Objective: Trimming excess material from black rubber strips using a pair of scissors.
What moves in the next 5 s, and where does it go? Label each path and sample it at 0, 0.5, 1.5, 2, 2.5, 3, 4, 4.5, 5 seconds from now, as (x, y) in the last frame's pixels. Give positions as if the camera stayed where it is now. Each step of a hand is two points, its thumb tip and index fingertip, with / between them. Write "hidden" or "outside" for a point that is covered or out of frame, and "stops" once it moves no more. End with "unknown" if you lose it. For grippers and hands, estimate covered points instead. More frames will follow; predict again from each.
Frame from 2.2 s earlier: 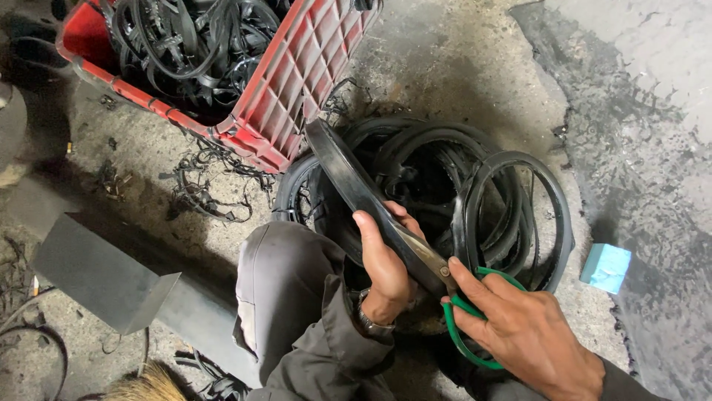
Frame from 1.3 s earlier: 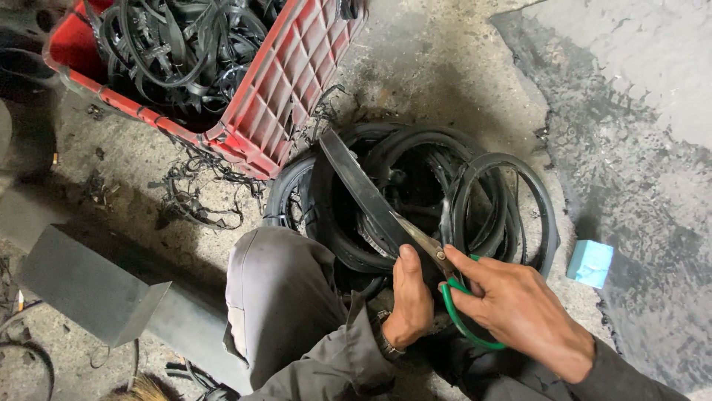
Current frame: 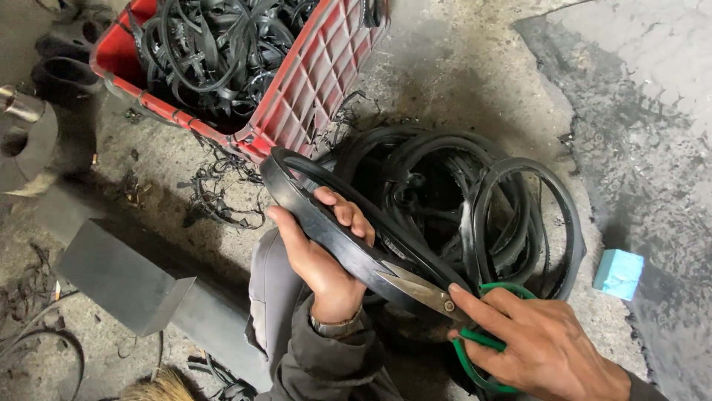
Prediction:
green-handled scissors: (458, 312) (457, 311) (457, 302) (458, 285) (468, 294) (465, 294) (476, 276) (459, 293) (461, 301)
black rubber ring: (362, 236) (368, 233) (375, 230) (387, 221) (384, 222) (386, 221) (398, 221) (386, 233) (337, 229)
left hand: (267, 213)/(330, 201) (292, 216)/(351, 212) (341, 227)/(394, 227) (379, 238)/(428, 240) (348, 224)/(395, 206) (367, 235)/(411, 219) (391, 235)/(433, 224) (301, 191)/(361, 180) (237, 198)/(306, 196)
right hand: (466, 346)/(454, 287) (463, 344)/(450, 286) (466, 338)/(452, 280) (470, 321)/(457, 295) (476, 325)/(467, 266) (477, 334)/(463, 295) (470, 300)/(472, 243) (456, 331)/(450, 270) (460, 337)/(450, 276)

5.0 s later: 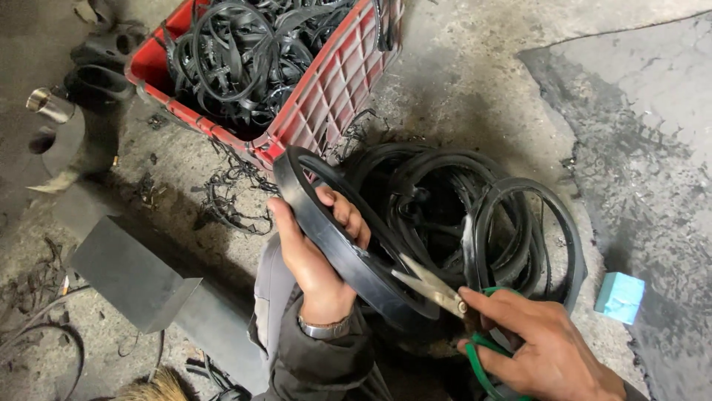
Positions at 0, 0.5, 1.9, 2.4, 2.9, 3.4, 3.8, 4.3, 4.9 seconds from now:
green-handled scissors: (469, 315) (460, 322) (459, 316) (460, 314) (462, 305) (467, 299) (472, 288) (462, 329) (442, 331)
black rubber ring: (356, 236) (373, 242) (382, 238) (389, 237) (394, 236) (401, 241) (403, 238) (384, 256) (353, 252)
left hand: (267, 201)/(330, 203) (297, 213)/(351, 214) (345, 229)/(394, 234) (362, 236)/(411, 245) (379, 245)/(425, 251) (409, 264)/(451, 274) (415, 257)/(458, 269) (315, 201)/(368, 202) (252, 216)/(318, 207)
right hand: (468, 351)/(460, 290) (461, 353)/(451, 289) (464, 352)/(452, 294) (467, 350)/(452, 312) (470, 340)/(454, 323) (482, 336)/(470, 320) (469, 314)/(470, 267) (459, 362)/(453, 301) (456, 365)/(439, 302)

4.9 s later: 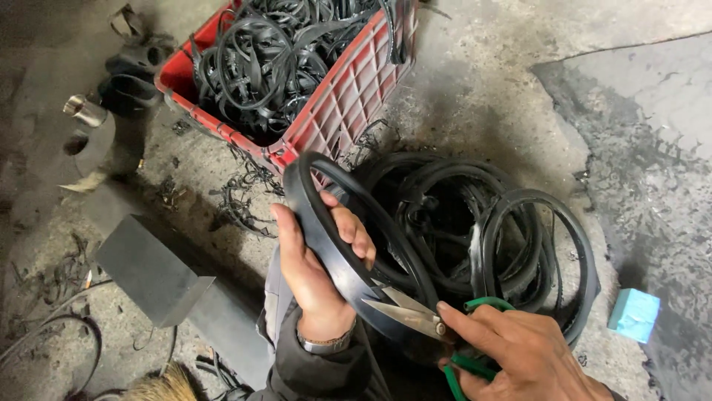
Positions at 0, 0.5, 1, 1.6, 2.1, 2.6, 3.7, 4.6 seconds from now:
green-handled scissors: (448, 333) (451, 316) (450, 315) (451, 313) (455, 304) (456, 298) (460, 289) (453, 309)
black rubber ring: (362, 247) (378, 242) (375, 237) (381, 235) (390, 235) (393, 234) (404, 238) (394, 244)
left hand: (270, 210)/(330, 203) (313, 218)/(361, 209) (320, 221)/(368, 213) (346, 232)/(391, 226) (377, 247)/(417, 242) (398, 263)/(432, 256) (373, 224)/(407, 219) (362, 235)/(396, 224)
right hand: (462, 367)/(446, 303) (452, 342)/(446, 288) (445, 339)/(446, 287) (447, 339)/(449, 287) (455, 333)/(450, 297) (456, 329)/(455, 278) (452, 315)/(457, 262) (450, 341)/(450, 280)

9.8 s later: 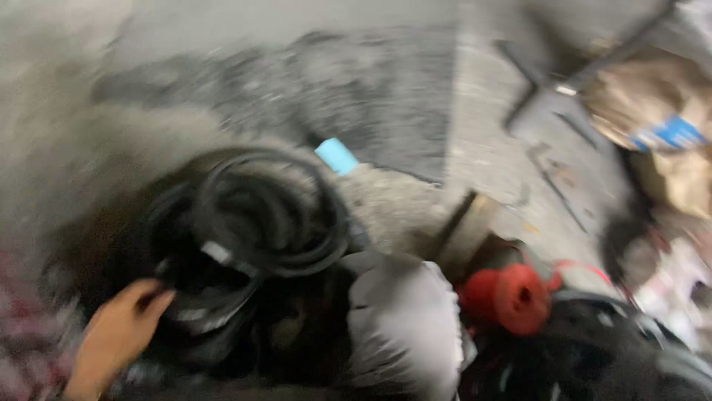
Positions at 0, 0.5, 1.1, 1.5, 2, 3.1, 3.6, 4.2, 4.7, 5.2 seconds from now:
green-handled scissors: hidden hidden (249, 369) (260, 362) hidden (250, 233) (245, 230) (205, 351) (195, 313) (209, 329)
black rubber ring: hidden hidden hidden hidden hidden (167, 290) outside (121, 392) (144, 353) (120, 389)
left hand: (193, 259)/(183, 246) (165, 259)/(160, 252) (114, 304)/(110, 309) (140, 296)/(113, 302) (169, 275)/(164, 281) (183, 325)/(171, 292) outside outside outside/(22, 343) outside

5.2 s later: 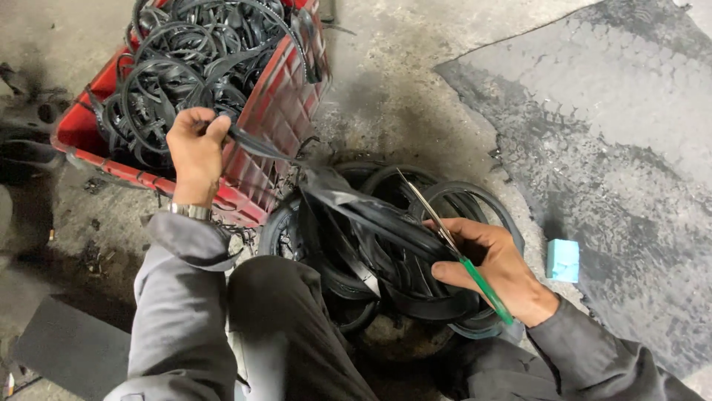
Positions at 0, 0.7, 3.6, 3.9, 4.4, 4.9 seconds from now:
green-handled scissors: (456, 250) (456, 251) (515, 233) (503, 239) (444, 237) (471, 247)
black rubber ring: (378, 228) (388, 231) (434, 237) (427, 240) (397, 231) (338, 207)
long black rubber scrap strip: hidden hidden (140, 157) (199, 165) (186, 176) (186, 176)
left hand: (222, 115)/(212, 115) (193, 194)/(163, 179) (45, 48)/(37, 34) (185, 145)/(174, 130) (387, 268)/(414, 266) (307, 172)/(367, 171)
right hand: (434, 271)/(425, 229) (437, 272)/(431, 230) (490, 239)/(498, 223) (476, 246)/(485, 226) (421, 243)/(422, 205) (434, 258)/(457, 188)

